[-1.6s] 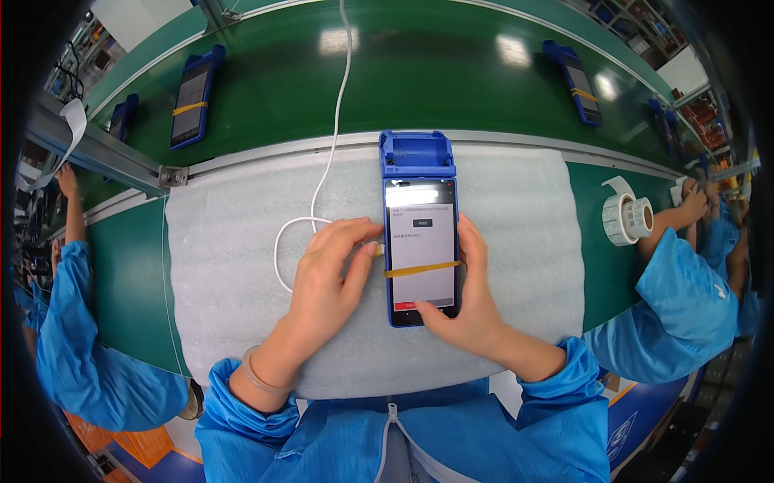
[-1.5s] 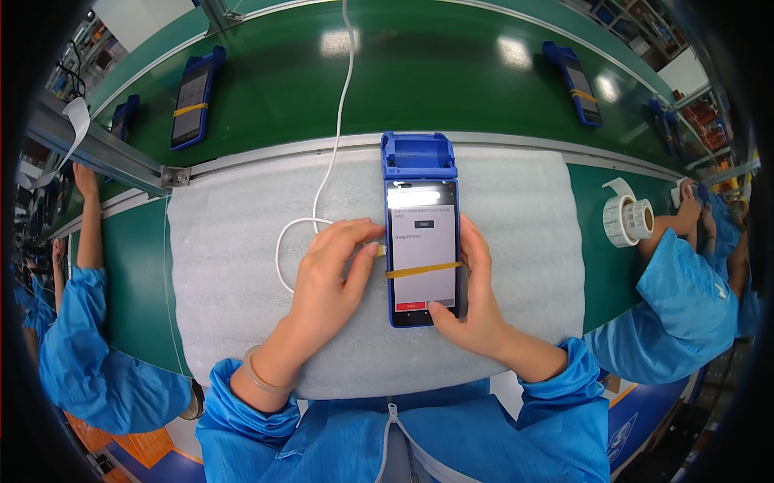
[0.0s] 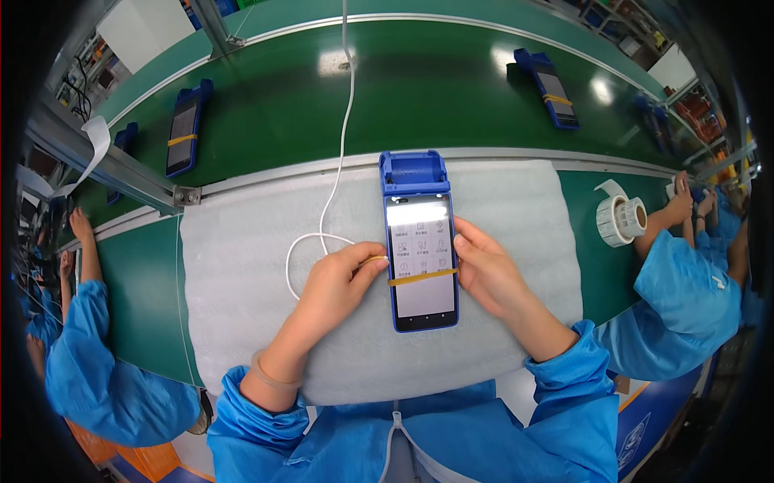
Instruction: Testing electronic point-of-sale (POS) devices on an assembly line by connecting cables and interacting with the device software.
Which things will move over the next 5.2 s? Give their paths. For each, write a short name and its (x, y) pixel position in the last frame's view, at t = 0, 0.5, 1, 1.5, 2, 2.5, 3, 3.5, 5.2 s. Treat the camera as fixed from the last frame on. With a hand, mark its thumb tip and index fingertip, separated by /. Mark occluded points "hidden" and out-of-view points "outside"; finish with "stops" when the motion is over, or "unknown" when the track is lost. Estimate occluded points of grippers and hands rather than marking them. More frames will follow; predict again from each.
blue POS terminal with yellow band: (418, 242) (392, 93) (312, 84) stops
blue POS terminal with doubled yellow band: (549, 89) (549, 89) (551, 74) (508, 91) (431, 236) (428, 240) stops
white cable with yellow plug: (336, 181) (333, 165) (338, 147) (341, 150) (339, 176) (338, 176) (335, 185) stops
left hand: (381, 262)/(382, 256) (387, 274)/(379, 284) (385, 267)/(384, 269) (391, 258)/(395, 265) (405, 264)/(409, 273) (400, 274)/(399, 278) (389, 271)/(386, 271) (390, 272)/(386, 273) (393, 274)/(396, 263)
right hand: (459, 235)/(439, 219) (409, 91)/(396, 81) (525, 61)/(534, 55) (511, 96)/(510, 96) (464, 232)/(457, 203) (454, 248)/(463, 208) (455, 300)/(484, 221) (466, 306)/(478, 225) (463, 314)/(454, 235)

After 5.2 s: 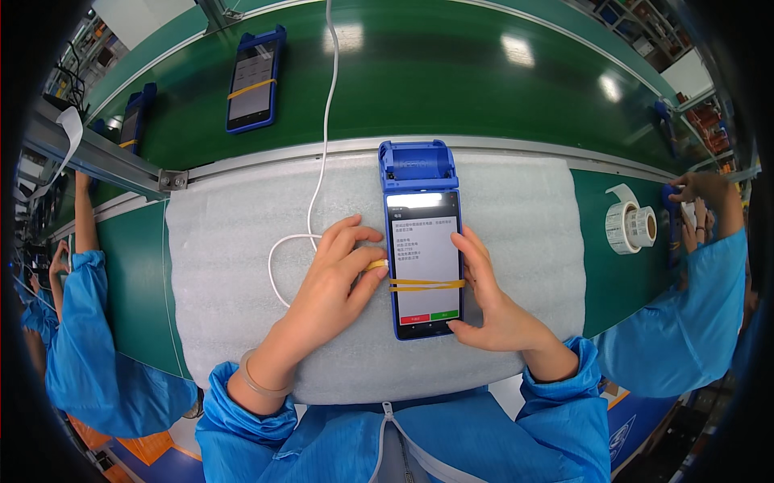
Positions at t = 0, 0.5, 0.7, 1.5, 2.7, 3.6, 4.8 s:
right hand: (456, 318)/(452, 235) (456, 318)/(454, 235) (458, 318)/(453, 235) (456, 312)/(458, 231) (446, 318)/(455, 231) (432, 325)/(455, 231) (415, 321)/(453, 232)

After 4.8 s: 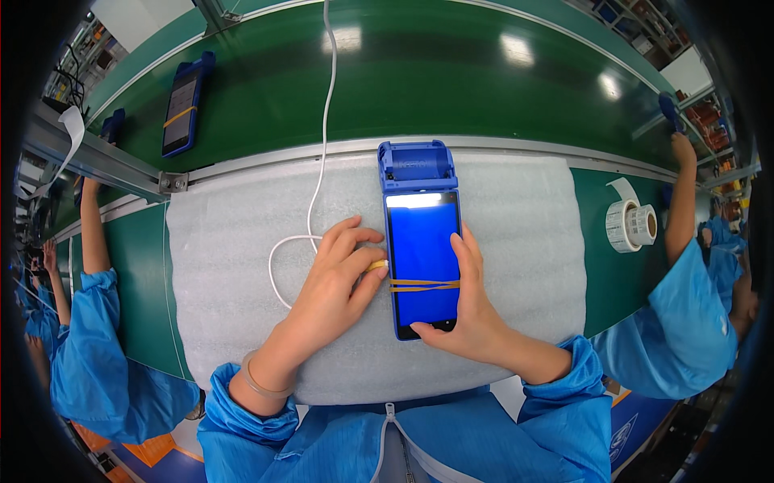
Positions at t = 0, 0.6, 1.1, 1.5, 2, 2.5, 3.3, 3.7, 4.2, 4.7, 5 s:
right hand: (417, 323)/(455, 234) (451, 302)/(472, 221) (431, 319)/(457, 232) (433, 315)/(467, 227) (453, 301)/(475, 221) (458, 306)/(467, 226) (416, 325)/(458, 233) (449, 307)/(472, 221) (456, 310)/(461, 229) (454, 321)/(452, 234) (452, 320)/(451, 234)

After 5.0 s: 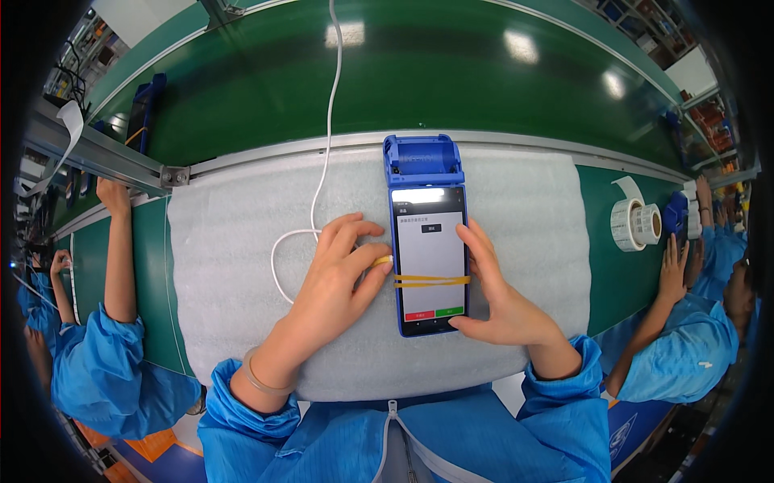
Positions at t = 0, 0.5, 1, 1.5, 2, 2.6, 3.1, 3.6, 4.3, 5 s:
blue POS terminal with doubled yellow band: (428, 237) (423, 236) (446, 237) (648, 237) (630, 319) (637, 237) (647, 236) (661, 231) stops
white cable with yellow plug: (325, 171) (324, 170) (329, 144) (297, 109) (291, 107) (285, 84) (283, 90) (281, 70) (289, 66) (294, 88)
left hand: (386, 269)/(387, 258) (385, 264)/(384, 254) (375, 261)/(379, 255) (344, 252)/(342, 257) (341, 247)/(341, 253) (332, 240)/(332, 239) (337, 244)/(339, 239) (331, 240)/(325, 248) (333, 240)/(329, 250) (336, 251)/(332, 256)
right hand: (457, 316)/(457, 227) (469, 235)/(447, 213) (485, 234)/(463, 212) (670, 262)/(663, 235) (644, 327)/(641, 308) (653, 242)/(649, 230) (653, 276)/(653, 266) outside unknown

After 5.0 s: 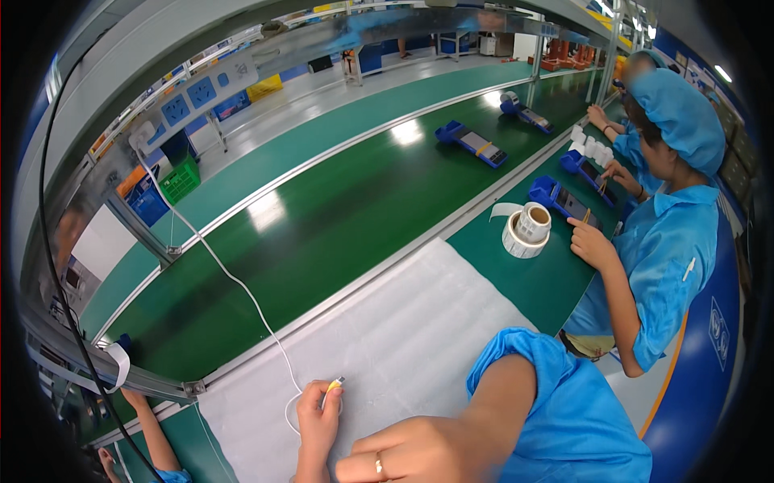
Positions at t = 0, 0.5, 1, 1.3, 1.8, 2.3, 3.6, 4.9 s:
blue POS terminal with yellow band: (472, 144) (472, 144) (457, 146) (462, 151) (382, 181) (334, 352) (328, 350) (350, 356)
white cable with yellow plug: (258, 308) (255, 315) (245, 303) (220, 308) (251, 295) (254, 301) (282, 342) (283, 349)
left hand: (337, 390)/(337, 394) (322, 389)/(328, 390) (344, 393)/(347, 390) (353, 402)/(354, 401) (333, 378)/(340, 380) (321, 384)/(331, 391) (347, 387)/(350, 386) (328, 387)/(321, 364)
right hand: outside (333, 435)/(336, 430) (460, 143)/(464, 140) (471, 150)/(481, 149) (381, 179)/(389, 172) (354, 341)/(354, 320) (361, 347)/(357, 310) (406, 382)/(372, 321)

